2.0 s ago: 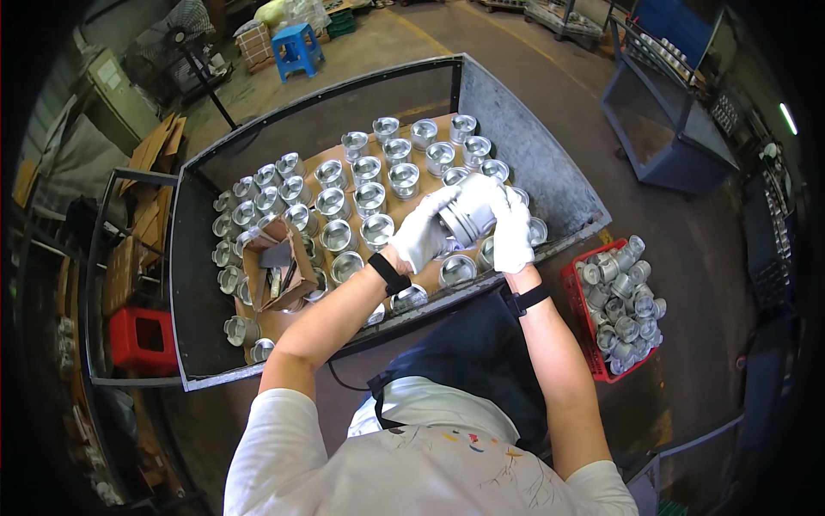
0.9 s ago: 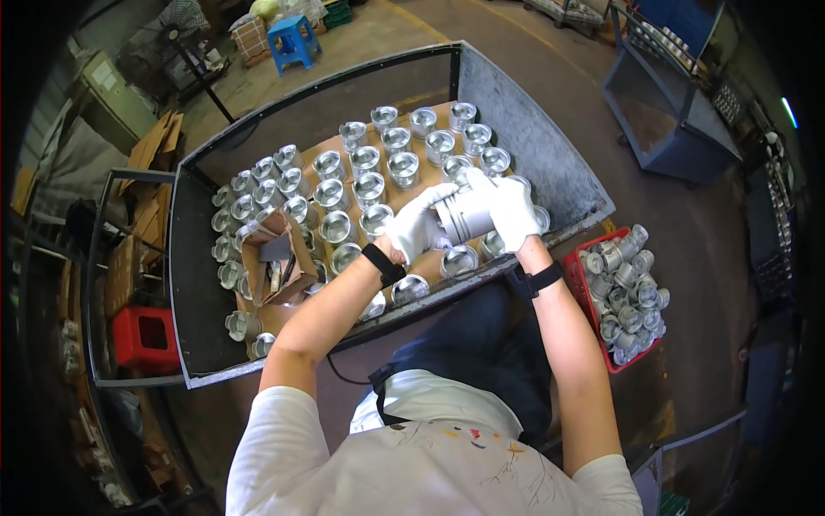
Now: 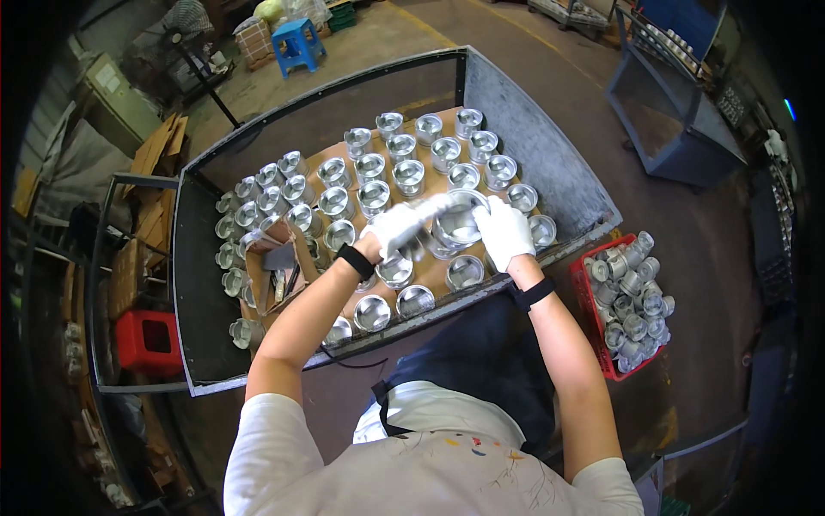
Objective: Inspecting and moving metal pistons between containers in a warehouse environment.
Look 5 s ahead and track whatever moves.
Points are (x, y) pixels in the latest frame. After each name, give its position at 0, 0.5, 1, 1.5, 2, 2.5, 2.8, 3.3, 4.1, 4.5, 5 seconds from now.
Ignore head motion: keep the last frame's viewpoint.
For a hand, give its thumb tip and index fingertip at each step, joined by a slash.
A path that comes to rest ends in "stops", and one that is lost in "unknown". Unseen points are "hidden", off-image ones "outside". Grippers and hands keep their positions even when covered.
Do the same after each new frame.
silver metal piston: (459, 219) (412, 162) (442, 204) (427, 197) stops
silver metal piston: (409, 175) (409, 175) (409, 175) (401, 176) (386, 166) (455, 180) (477, 221) (468, 240) (476, 215) (487, 222) (468, 213)
left hand: (448, 208)/(449, 216) (404, 176)/(407, 182) (419, 218)/(423, 222) (407, 188)/(402, 186) (393, 159)/(394, 161) (434, 163)/(457, 169) (457, 194)/(479, 200) (464, 209)/(477, 206) (450, 185)/(478, 190) (467, 192)/(486, 200) (444, 184)/(480, 194)
right hand: (477, 210)/(486, 212) (502, 235)/(506, 236) (500, 238)/(508, 248) (497, 243)/(503, 249) (494, 242)/(501, 251) (501, 215)/(495, 216) (502, 189)/(480, 187) (496, 199)/(480, 198) (507, 211)/(503, 202) (499, 192)/(492, 188) (495, 213)/(495, 218)

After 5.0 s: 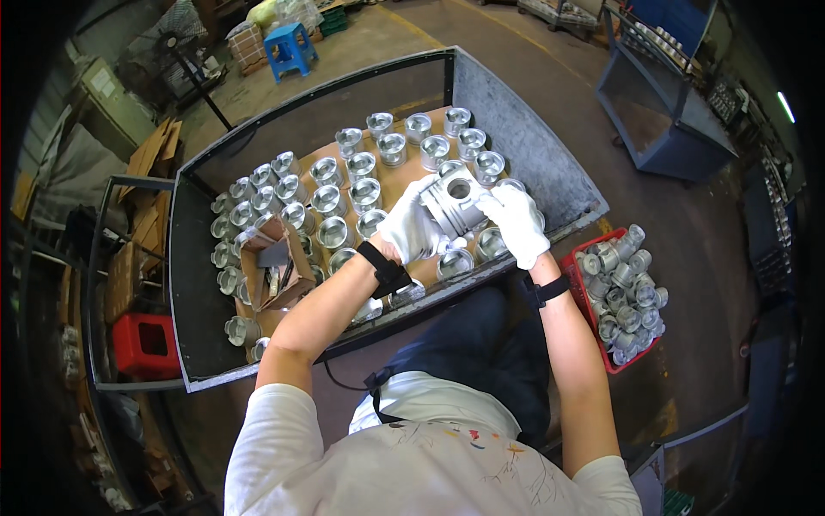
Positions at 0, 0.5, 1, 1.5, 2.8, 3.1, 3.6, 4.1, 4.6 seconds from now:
silver metal piston: (455, 201) (464, 212) (450, 204) (424, 185) (408, 170) stops
left hand: (432, 176)/(466, 185) (444, 186)/(462, 195) (430, 176)/(456, 188) (411, 195)/(418, 202) (385, 143)/(377, 141) (391, 152)/(389, 151) (116, 157)/(116, 166) (355, 31)/(356, 43) (405, 161)/(397, 157)
right hand: (481, 202)/(482, 207) (477, 175)/(470, 187) (477, 200)/(468, 204) (468, 213)/(471, 207) (495, 234)/(500, 236) (493, 234)/(499, 238) (583, 221)/(582, 214) (541, 178)/(542, 175) (497, 248)/(502, 246)

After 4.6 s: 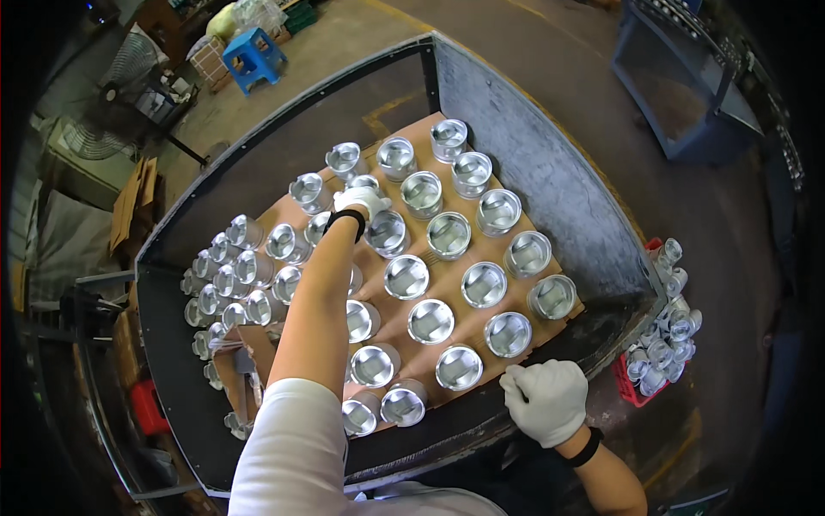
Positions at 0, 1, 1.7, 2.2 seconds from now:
silver metal piston: (363, 191) (409, 269) (466, 344) (450, 349)
left hand: (364, 206)/(355, 199) (391, 235)/(416, 220) (417, 294)/(448, 283) (412, 319)/(456, 314)
right hand: (498, 384)/(504, 381) (497, 334)/(486, 320) (494, 302)/(465, 286) (515, 309)/(491, 284)

